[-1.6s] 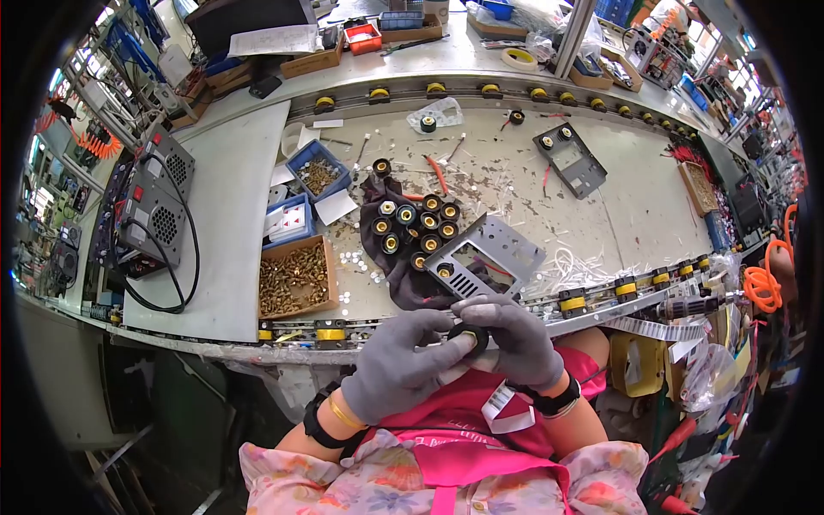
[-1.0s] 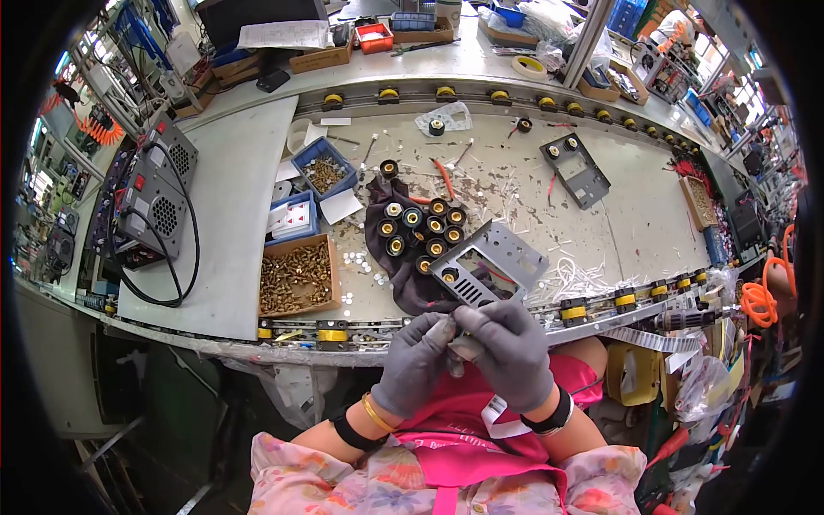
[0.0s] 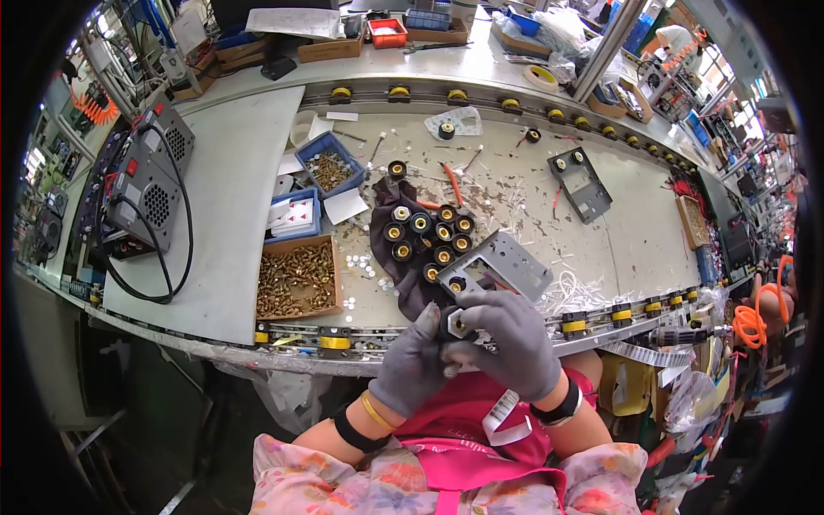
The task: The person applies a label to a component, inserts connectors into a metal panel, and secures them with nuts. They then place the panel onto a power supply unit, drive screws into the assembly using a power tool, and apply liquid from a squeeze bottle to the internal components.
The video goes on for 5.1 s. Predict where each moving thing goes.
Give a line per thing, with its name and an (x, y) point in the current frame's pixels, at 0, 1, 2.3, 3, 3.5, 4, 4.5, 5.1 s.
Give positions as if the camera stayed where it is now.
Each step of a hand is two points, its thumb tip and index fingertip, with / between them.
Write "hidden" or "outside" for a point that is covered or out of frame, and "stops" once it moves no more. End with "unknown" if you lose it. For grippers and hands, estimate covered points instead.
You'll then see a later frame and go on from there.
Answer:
gray perforated metal panel: (496, 274) (496, 274) (434, 327) (400, 343) (427, 345) (444, 359) (455, 358) (460, 359)
black and brass socket connector: (452, 323) (442, 325) (407, 350) (360, 385) (366, 385) (382, 385) (391, 382) (395, 382)
silver hex nut with black collar: (458, 323) (450, 322) (424, 316) (379, 354) (366, 384) (377, 386) (383, 384) (391, 384)
left hand: (425, 307)/(456, 314) (426, 311)/(447, 314) (375, 342)/(403, 340) (336, 394)/(362, 363) (375, 407)/(375, 360) (389, 415)/(396, 371) (396, 411)/(403, 367) (402, 410)/(410, 369)
right hand: (459, 347)/(471, 316) (450, 346)/(454, 317) (442, 321)/(431, 314) (393, 365)/(388, 353) (372, 398)/(367, 382) (397, 401)/(376, 364) (403, 401)/(378, 362) (406, 397)/(379, 363)

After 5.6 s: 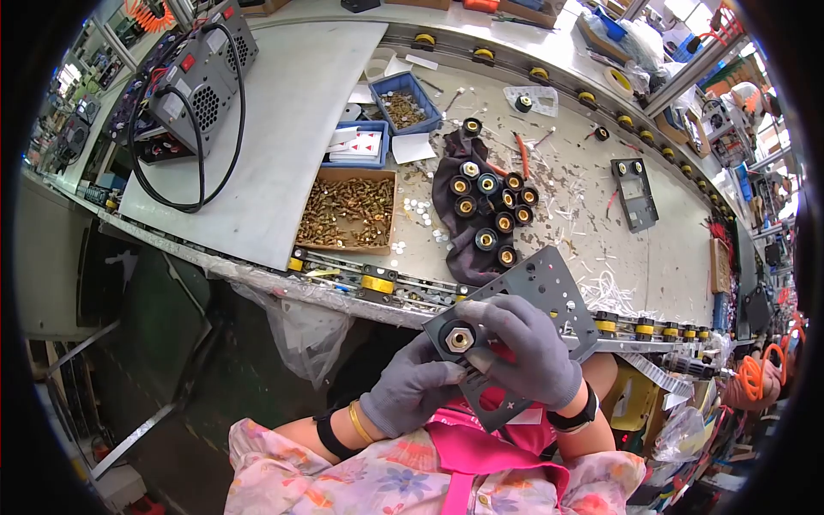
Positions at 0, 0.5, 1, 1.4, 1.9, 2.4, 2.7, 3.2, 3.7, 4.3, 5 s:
black and brass socket connector: (458, 340) (457, 337) (459, 335) (458, 334) (458, 334) (459, 332) (459, 333) (463, 331) (465, 330) (466, 329) (461, 321)
silver hex nut with black collar: (460, 339) (457, 337) (460, 334) (459, 334) (458, 333) (460, 331) (461, 332) (464, 331) (468, 329) (468, 329) (461, 321)
left hand: (461, 373)/(473, 327) (459, 370)/(473, 324) (460, 371)/(473, 318) (460, 369)/(472, 321) (459, 367)/(470, 319) (460, 368)/(473, 318) (463, 368)/(475, 313) (462, 365)/(474, 320) (464, 365)/(474, 317) (465, 363)/(478, 322) (464, 353)/(472, 311)
right hand: (471, 359)/(463, 311) (468, 357)/(462, 319) (469, 351)/(467, 319) (466, 348)/(468, 318) (463, 348)/(469, 321) (471, 351)/(467, 315) (468, 346)/(462, 317) (468, 343)/(465, 316) (465, 343)/(474, 317) (473, 351)/(487, 329) (490, 342)/(492, 307)

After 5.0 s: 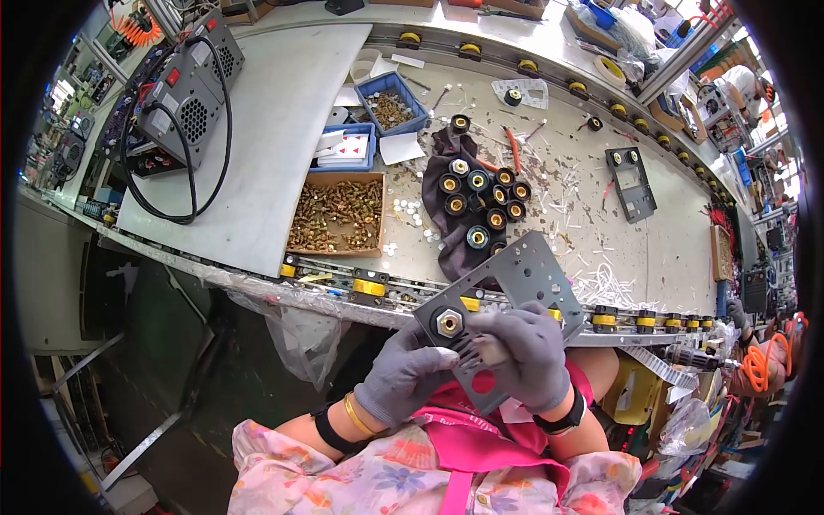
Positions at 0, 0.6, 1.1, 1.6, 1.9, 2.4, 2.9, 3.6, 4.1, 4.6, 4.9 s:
gray perforated metal panel: (498, 317) (463, 293) (366, 245) (381, 243) (411, 229) (405, 230) (405, 230) (405, 230) (405, 230) (396, 230) (380, 297)
black and brass socket connector: (448, 323) (395, 305) (313, 239) (329, 239) (361, 247) (359, 245) (359, 245) (359, 245) (359, 245) (349, 240) (332, 266)
silver hex nut with black collar: (448, 323) (395, 305) (314, 237) (329, 237) (361, 246) (359, 245) (359, 245) (359, 245) (359, 245) (348, 240) (331, 266)
black and brass socket connector: (498, 248) (501, 252) (503, 255) (541, 229) (537, 257) (511, 301) (472, 315) (452, 301) (443, 303) (338, 318) (348, 343)
silver hex nut with black collar: hidden hidden hidden hidden hidden hidden (482, 316) (457, 298) (457, 300) (383, 245) (351, 303)
left hand: (452, 356)/(461, 311) (401, 339)/(405, 296) (313, 265)/(314, 231) (327, 268)/(319, 228) (361, 276)/(349, 238) (507, 325)/(501, 295) (452, 305)/(479, 305) (419, 283)/(462, 292) (415, 285)/(452, 299) (309, 310)/(346, 309) (317, 340)/(350, 333)
right hand: (478, 344)/(478, 309) (430, 309)/(424, 273) (499, 265)/(508, 249) (527, 242)/(536, 212) (510, 270)/(531, 231) (491, 305)/(514, 265) (480, 335)/(486, 300) (556, 266)/(586, 234) (455, 321)/(464, 292) (386, 236)/(385, 240) (365, 303)/(360, 301)

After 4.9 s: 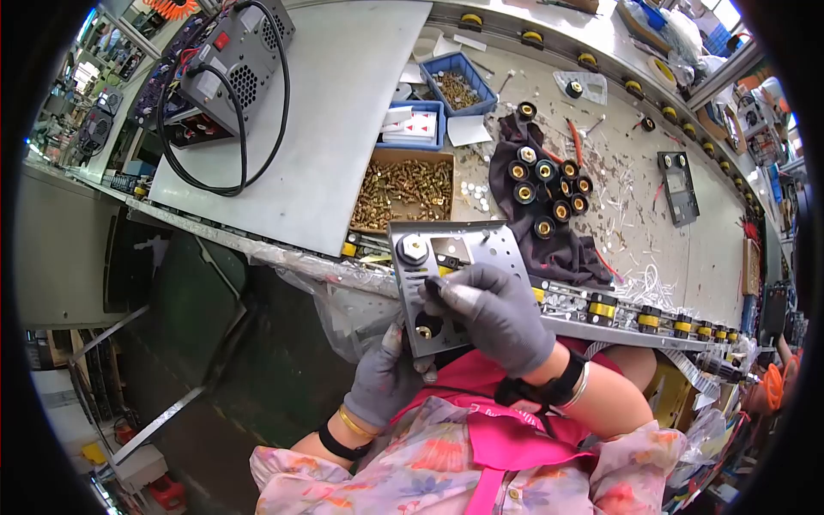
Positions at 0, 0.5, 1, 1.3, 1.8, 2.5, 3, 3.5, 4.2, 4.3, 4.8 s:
gray perforated metal panel: (460, 283) (472, 312) (489, 294) (520, 291) (545, 280) (556, 272) (560, 261) (559, 266) (561, 270) (560, 268) (554, 260)
black and brass socket connector: (412, 248) (421, 287) (435, 274) (466, 269) (486, 259) (499, 249) (500, 241) (506, 243) (510, 243) (507, 241) (499, 232)
silver hex nut with black collar: (412, 248) (421, 287) (435, 274) (466, 269) (487, 259) (499, 249) (501, 241) (506, 243) (510, 243) (507, 241) (499, 233)
black and brass socket connector: (424, 331) (433, 359) (449, 350) (475, 353) (501, 347) (516, 340) (520, 335) (524, 335) (525, 335) (524, 333) (519, 324)
silver hex nut with black collar: (436, 290) (460, 328) (471, 339) (481, 354) (507, 349) (522, 344) (526, 340) (527, 337) (526, 336) (526, 333) (519, 322)
left hand: (389, 327)/(423, 321) (415, 340)/(446, 330) (453, 375)/(468, 337) (477, 380)/(496, 346) (501, 377)/(519, 342) (512, 369)/(524, 336) (516, 365)/(532, 332) (518, 362)/(530, 332) (522, 364)/(534, 332) (522, 361)/(535, 330) (519, 355)/(532, 319)
right hand: (453, 291)/(444, 288) (476, 336)/(463, 322) (476, 358)/(476, 339) (491, 371)/(490, 356) (518, 372)/(520, 351) (536, 362)/(521, 311) (541, 356)/(521, 319) (533, 353)/(523, 326) (536, 355)/(535, 318) (539, 354)/(536, 316) (565, 352)/(568, 320)

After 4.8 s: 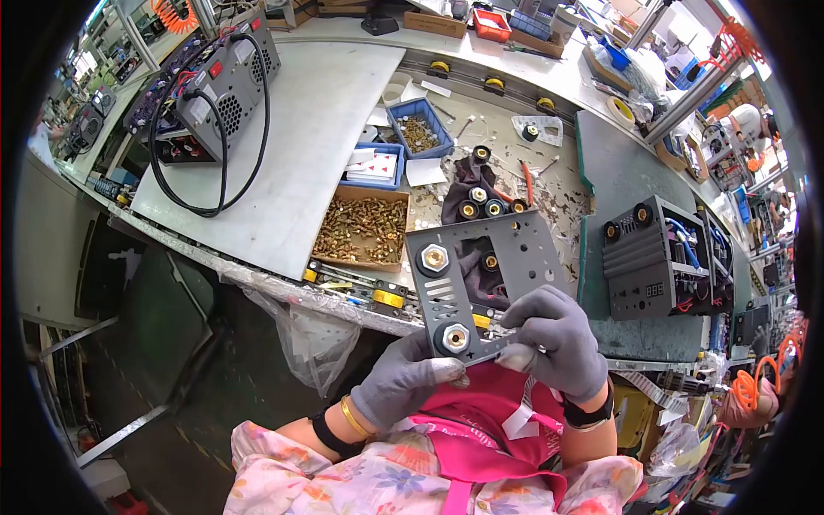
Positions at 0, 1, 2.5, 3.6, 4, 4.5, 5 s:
gray perforated metal panel: (487, 283) (492, 285) (581, 205) hidden hidden hidden hidden
black and brass socket connector: (434, 257) (439, 268) (601, 217) hidden hidden hidden hidden
black and brass socket connector: (455, 339) (458, 349) (553, 260) hidden hidden hidden hidden
open power supply unit: (657, 257) (657, 257) (657, 257) (657, 257) (657, 257) (657, 257) (546, 202)
open power supply unit: (718, 260) (718, 260) (718, 260) (718, 260) (728, 274) (719, 269) (668, 238)
dark green pallet board: (641, 237) (641, 237) (641, 237) (641, 237) (636, 252) (621, 259) (553, 230)
left hand: (453, 365)/(469, 336) (460, 376)/(471, 346) (475, 330)/(470, 287) (546, 341)/(544, 316) (588, 272)/(581, 276) (586, 276)/(574, 275) (422, 158)/(424, 167)
right hand: (497, 362)/(496, 333) (471, 360)/(446, 327) (574, 251)/(584, 236) (652, 296)/(651, 286) (708, 268)/(721, 258) (698, 254)/(708, 241) (607, 205)/(630, 181)

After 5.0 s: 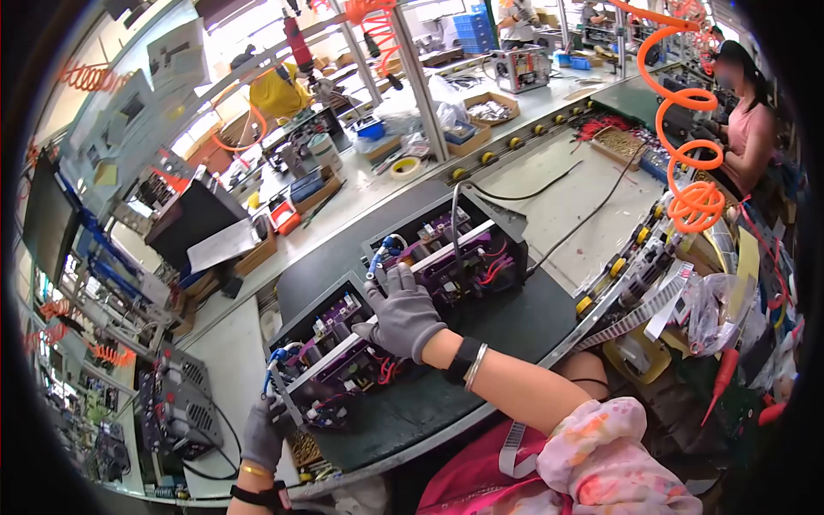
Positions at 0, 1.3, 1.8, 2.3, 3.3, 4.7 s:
open power supply unit: (332, 360) (326, 368) (340, 422) (405, 399) (437, 372) (437, 372)
open power supply unit: (451, 261) (424, 272) (419, 274) (352, 292) (379, 280) (376, 276)
dark green pallet board: (412, 328) (403, 337) (398, 326) (377, 332) (355, 359) (340, 367)
white pallet board: (225, 393) (225, 393) (225, 393) (225, 393) (225, 393) (209, 430)
left hand: (266, 396)/(280, 392) (274, 392)/(259, 359) (286, 455)/(265, 408) (343, 423)/(309, 384) (312, 426)/(308, 420) (293, 448)/(270, 435)
right hand: (362, 323)/(373, 279) (502, 273)/(492, 245) (494, 266)/(479, 229) (411, 279)/(394, 242) (448, 269)/(415, 242) (455, 265)/(420, 239)

